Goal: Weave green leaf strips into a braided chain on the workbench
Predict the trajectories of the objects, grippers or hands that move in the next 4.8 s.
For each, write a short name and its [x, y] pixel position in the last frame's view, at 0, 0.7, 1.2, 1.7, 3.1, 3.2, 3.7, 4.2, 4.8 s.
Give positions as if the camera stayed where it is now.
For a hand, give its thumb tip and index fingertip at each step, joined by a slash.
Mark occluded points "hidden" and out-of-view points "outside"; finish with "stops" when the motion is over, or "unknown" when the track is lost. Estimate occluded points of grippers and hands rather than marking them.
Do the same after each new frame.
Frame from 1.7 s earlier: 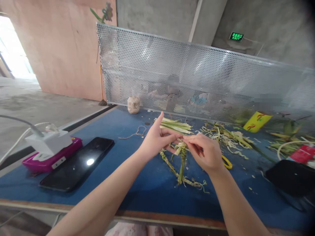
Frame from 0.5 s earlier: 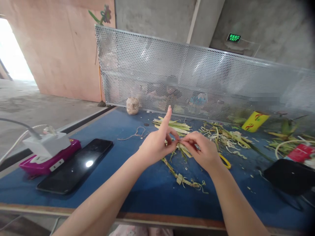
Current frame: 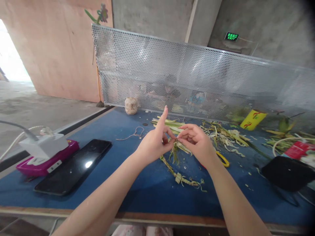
left hand: [173, 143]/[166, 109] [169, 147]/[173, 116] [169, 150]/[174, 117] [169, 147]/[178, 120] [169, 145]/[175, 125] [170, 145]/[175, 124] [171, 139]/[180, 119] [168, 140]/[173, 126] [168, 139]/[173, 129]
right hand: [179, 140]/[180, 130] [181, 146]/[177, 139] [181, 149]/[177, 144] [177, 144]/[173, 146] [175, 145]/[176, 148] [174, 145]/[176, 149] [177, 142]/[178, 146] [176, 147]/[177, 151] [174, 145]/[177, 149]

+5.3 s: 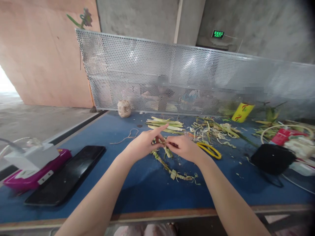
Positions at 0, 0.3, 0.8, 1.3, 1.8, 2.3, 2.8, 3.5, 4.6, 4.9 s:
red and yellow scissors: [205, 147] [205, 147] [205, 147] [205, 147] [205, 147] [205, 147] [205, 147] [205, 147] [196, 148] [199, 148]
left hand: [163, 144]/[170, 125] [162, 144]/[168, 122] [161, 143]/[163, 133] [157, 133]/[153, 123] [161, 138]/[157, 122] [167, 137]/[160, 123] [169, 139]/[164, 127] [171, 143]/[161, 122] [166, 137]/[160, 124] [165, 136]/[160, 125]
right hand: [169, 145]/[171, 151] [169, 147]/[173, 152] [169, 149]/[176, 154] [175, 134]/[172, 135] [160, 144]/[159, 142] [163, 137]/[163, 136] [167, 135]/[167, 135] [169, 134]/[166, 138] [197, 151]/[198, 149] [201, 153]/[201, 149]

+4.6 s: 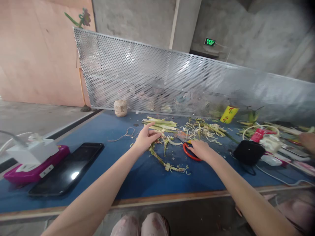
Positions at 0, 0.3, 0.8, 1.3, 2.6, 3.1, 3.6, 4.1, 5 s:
red and yellow scissors: [188, 145] [189, 145] [191, 144] [206, 127] [189, 149] [215, 141] [210, 142] [204, 142] [201, 150]
small pale leaf piece: hidden hidden hidden hidden hidden hidden [200, 124] [177, 122] [171, 126]
left hand: [161, 134]/[155, 124] [161, 134]/[156, 124] [161, 136]/[156, 125] [161, 134]/[156, 124] [168, 134]/[163, 121] [197, 124]/[189, 114] [199, 120]/[197, 118] [178, 126]/[170, 118] [169, 129]/[159, 118]
right hand: [188, 148]/[190, 147] [191, 150]/[192, 146] [194, 147]/[195, 144] [202, 134]/[206, 134] [182, 153]/[187, 154] [206, 144]/[211, 151] unknown

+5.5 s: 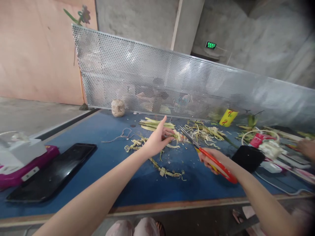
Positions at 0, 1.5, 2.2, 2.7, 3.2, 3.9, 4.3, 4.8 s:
red and yellow scissors: [202, 151] [202, 162] [202, 160] [185, 142] [185, 140] [183, 145] [182, 147] [182, 148]
small pale leaf piece: [177, 135] [181, 143] [179, 139] [169, 131] [167, 130] stops
left hand: [173, 139]/[166, 116] [176, 144]/[158, 114] [175, 141]/[167, 115] [164, 131]/[156, 112] [162, 128]/[147, 115] [164, 128]/[155, 115] stops
right hand: [194, 154]/[201, 161] [202, 162]/[204, 175] [202, 161]/[202, 171] [183, 144]/[184, 151] [180, 146]/[182, 145] [178, 151]/[180, 148] [176, 154]/[178, 151] [177, 155]/[177, 150]

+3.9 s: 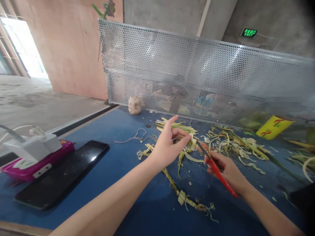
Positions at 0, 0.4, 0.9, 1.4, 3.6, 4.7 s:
small pale leaf piece: [193, 141] [191, 140] [191, 141] [197, 141] [200, 141] [179, 127]
left hand: [191, 138]/[178, 117] [187, 137]/[174, 114] [188, 139]/[177, 115] [195, 140]/[183, 115] [193, 141]/[186, 127] [178, 128]/[171, 125]
right hand: [204, 169]/[206, 163] [201, 172]/[204, 168] [202, 174]/[203, 167] [205, 170]/[203, 171] [208, 168]/[208, 176] [210, 165]/[209, 171]

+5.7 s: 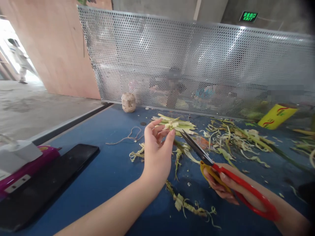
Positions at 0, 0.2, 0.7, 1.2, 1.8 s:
small pale leaf piece: [174, 126] [171, 125] [173, 127] [180, 131] [181, 130]
left hand: [174, 131]/[162, 123] [171, 131]/[161, 122] [172, 132]/[163, 122] [178, 136]/[169, 124] [178, 137]/[171, 124]

